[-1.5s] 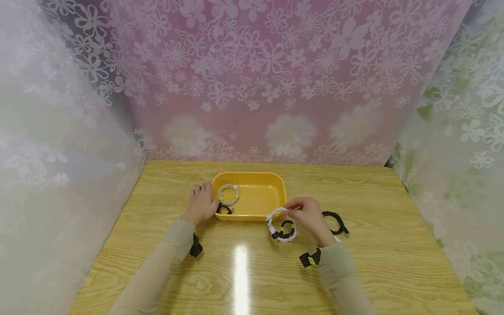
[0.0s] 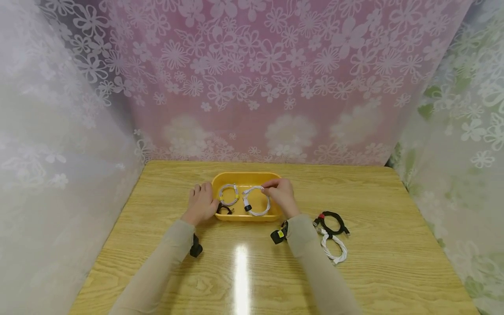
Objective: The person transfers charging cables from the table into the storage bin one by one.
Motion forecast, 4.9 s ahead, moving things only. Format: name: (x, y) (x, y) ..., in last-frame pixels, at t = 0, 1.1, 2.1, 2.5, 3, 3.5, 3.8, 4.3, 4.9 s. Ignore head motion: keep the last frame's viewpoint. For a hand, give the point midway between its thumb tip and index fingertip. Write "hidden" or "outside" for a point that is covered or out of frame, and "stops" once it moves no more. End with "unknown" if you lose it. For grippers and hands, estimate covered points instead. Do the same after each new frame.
white coiled cable with black strap: (257, 200) (253, 204) (247, 206) stops
right hand: (267, 188) (260, 192) (256, 197) (255, 198) (252, 195) (251, 193) (252, 192) (256, 191) (273, 193)

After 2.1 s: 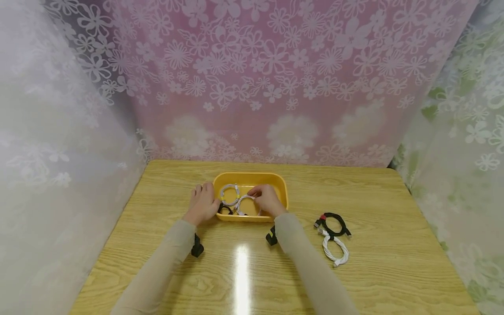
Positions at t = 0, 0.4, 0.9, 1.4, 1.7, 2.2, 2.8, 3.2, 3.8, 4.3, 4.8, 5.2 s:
right hand: (258, 198) (257, 199) (254, 196) (253, 194) (254, 192) (258, 192) (275, 194) (290, 197) (309, 205) (303, 218) (299, 223) (298, 224)

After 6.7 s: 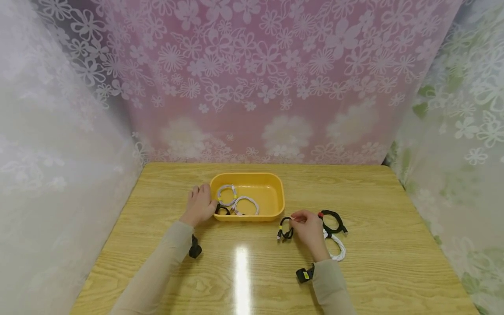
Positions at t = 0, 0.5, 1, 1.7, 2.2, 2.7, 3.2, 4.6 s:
small black cable with yellow ties: (286, 228) (286, 226) (284, 223) (275, 209) (270, 202) (268, 204) (269, 207) (268, 210)
right hand: (296, 218) (297, 215) (295, 212) (286, 199) (279, 193) (277, 196) (275, 200) (276, 203)

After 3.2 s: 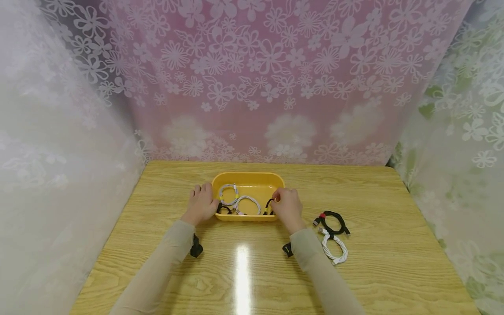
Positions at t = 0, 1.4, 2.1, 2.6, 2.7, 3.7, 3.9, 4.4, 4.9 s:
right hand: (278, 200) (279, 203) (279, 198) (285, 197) (288, 198) (327, 214) (332, 221) (343, 236) (343, 241)

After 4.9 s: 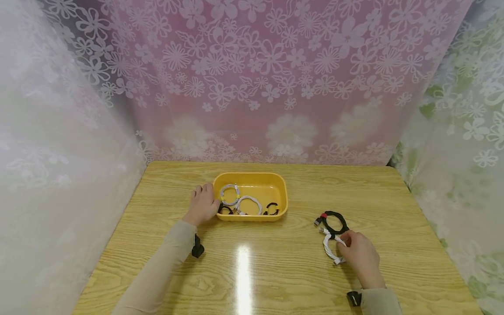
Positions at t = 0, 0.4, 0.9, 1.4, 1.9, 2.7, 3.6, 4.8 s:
twisted white cable with black strap: (335, 248) (333, 247) (328, 249) (324, 249) (318, 246) (310, 236) (293, 217) (275, 197)
right hand: (344, 241) (343, 241) (339, 243) (334, 243) (328, 241) (320, 231) (304, 211) (285, 193)

